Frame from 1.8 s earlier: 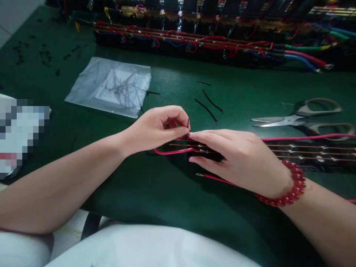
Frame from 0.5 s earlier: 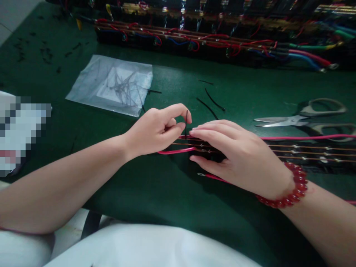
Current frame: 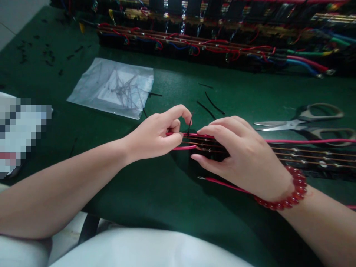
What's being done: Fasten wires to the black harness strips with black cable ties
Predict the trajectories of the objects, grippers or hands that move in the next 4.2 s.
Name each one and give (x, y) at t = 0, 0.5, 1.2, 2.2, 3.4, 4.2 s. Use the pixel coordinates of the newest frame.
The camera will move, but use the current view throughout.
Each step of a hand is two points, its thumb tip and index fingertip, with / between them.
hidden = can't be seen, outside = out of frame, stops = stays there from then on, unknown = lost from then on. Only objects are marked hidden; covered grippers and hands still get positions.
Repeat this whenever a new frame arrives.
black harness strip with red wire: (270, 154) (275, 154) (277, 155) (281, 153) (308, 159) (308, 161)
black cable tie: (190, 126) (188, 128) (188, 128) hidden (189, 118) (187, 117)
left hand: (176, 134)/(189, 126) (175, 122)/(180, 130) (173, 115)/(177, 125) (190, 128)/(182, 129) (194, 148)/(199, 137) (193, 153)/(198, 133)
right hand: (196, 151)/(198, 137) (196, 150)/(200, 136) (195, 151)/(200, 138) (194, 150)/(198, 137) (208, 156)/(208, 140) (202, 155)/(205, 141)

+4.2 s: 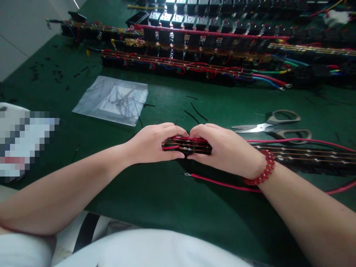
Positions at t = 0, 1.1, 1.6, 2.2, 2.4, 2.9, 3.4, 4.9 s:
black harness strip with red wire: (265, 154) (258, 150) (256, 150) (255, 150) (257, 150) (259, 150) (262, 149) (266, 150)
left hand: (182, 153)/(186, 136) (181, 152)/(186, 138) (181, 151)/(186, 138) (179, 150)/(185, 140) (179, 150)/(184, 137) (175, 142)/(178, 132) (177, 143)/(178, 132) (183, 145)/(178, 134)
right hand: (190, 154)/(191, 142) (189, 155)/(191, 142) (189, 155)/(191, 142) (189, 155)/(192, 144) (188, 153)/(191, 143) (189, 147)/(200, 137) (192, 149)/(207, 139) (208, 125)/(208, 129)

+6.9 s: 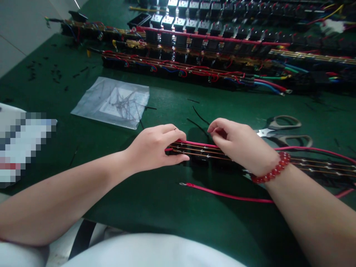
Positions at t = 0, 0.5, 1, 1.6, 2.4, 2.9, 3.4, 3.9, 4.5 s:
black cable tie: (198, 127) hidden hidden (197, 136) (196, 133) (195, 132) (199, 134) stops
left hand: (185, 154)/(183, 142) (185, 155)/(184, 143) (185, 155)/(184, 139) (185, 155)/(188, 137) (186, 155)/(188, 140) (186, 157)/(187, 142) (185, 157)/(188, 142) (184, 157)/(189, 141) (186, 157)/(192, 141)
right hand: (213, 133)/(208, 135) (209, 134)/(209, 136) (206, 141)/(207, 144) (201, 138)/(204, 138) (202, 130)/(202, 130) (199, 138)/(197, 137) (200, 136)/(198, 136) (201, 135)/(199, 136) (201, 133)/(200, 134)

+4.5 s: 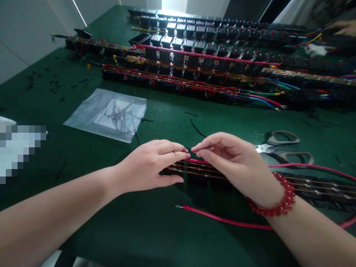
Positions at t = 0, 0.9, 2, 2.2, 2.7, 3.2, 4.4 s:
black harness strip with red wire: (263, 181) (260, 181) (264, 181) (260, 179) (254, 181) (257, 179) (263, 179)
black cable tie: (195, 151) (204, 145) (200, 153) hidden hidden hidden hidden
left hand: (181, 174)/(188, 156) (181, 175)/(180, 158) (170, 155)/(164, 157) (170, 157)/(162, 158) (173, 159)/(164, 160) (172, 154)/(168, 153) (173, 158)/(170, 151)
right hand: (197, 151)/(196, 151) (203, 145)/(204, 145) (204, 150)/(200, 154) (202, 151)/(199, 157) (200, 160)/(189, 162) (201, 159)/(195, 164) (200, 155)/(197, 161)

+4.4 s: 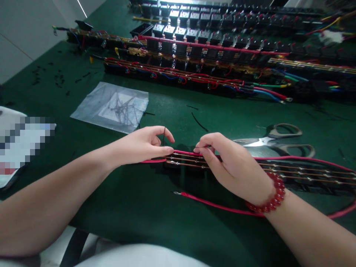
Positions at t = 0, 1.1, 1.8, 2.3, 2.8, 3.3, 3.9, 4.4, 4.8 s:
black harness strip with red wire: (261, 168) (253, 169) (251, 168) (249, 168) (249, 168) stops
black cable tie: hidden (194, 151) (196, 150) (201, 148) (206, 148) (205, 147) (201, 151) (198, 157) (195, 161)
left hand: (175, 149)/(172, 144) (180, 167)/(175, 152) (180, 167)/(183, 152) stops
right hand: (201, 146)/(198, 151) (196, 151)/(191, 153) (197, 150)/(193, 154) (199, 149)/(196, 151) (202, 149)/(199, 152) (200, 149)/(197, 151) (198, 152)/(195, 154) (195, 158)/(191, 161) (192, 161)/(195, 167)

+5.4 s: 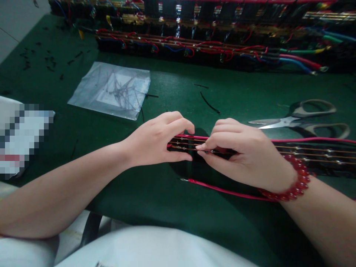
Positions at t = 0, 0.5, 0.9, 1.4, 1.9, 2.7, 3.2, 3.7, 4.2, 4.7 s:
black harness strip with red wire: (271, 151) (274, 151) (273, 151) (273, 152) (272, 151) (270, 151) (271, 152) (272, 152) (275, 151) (279, 152)
black cable tie: (205, 151) hidden hidden hidden (207, 137) (202, 144) hidden hidden hidden (199, 130)
left hand: (189, 154)/(190, 134) (188, 153)/(186, 141) (188, 154)/(185, 141) (187, 152)/(188, 138) (188, 153)/(193, 136) (188, 154)/(191, 138) (187, 153)/(189, 138) (189, 153)/(192, 138) (188, 154)/(193, 138) (188, 155)/(200, 125)
right hand: (202, 148)/(205, 157) (200, 150)/(203, 157) (200, 153)/(199, 158) (198, 154)/(200, 160) (211, 132)/(209, 138) (205, 143)/(203, 150) (200, 149)/(195, 153) (201, 150)/(195, 155) (200, 146)/(193, 151) (202, 142)/(197, 148)

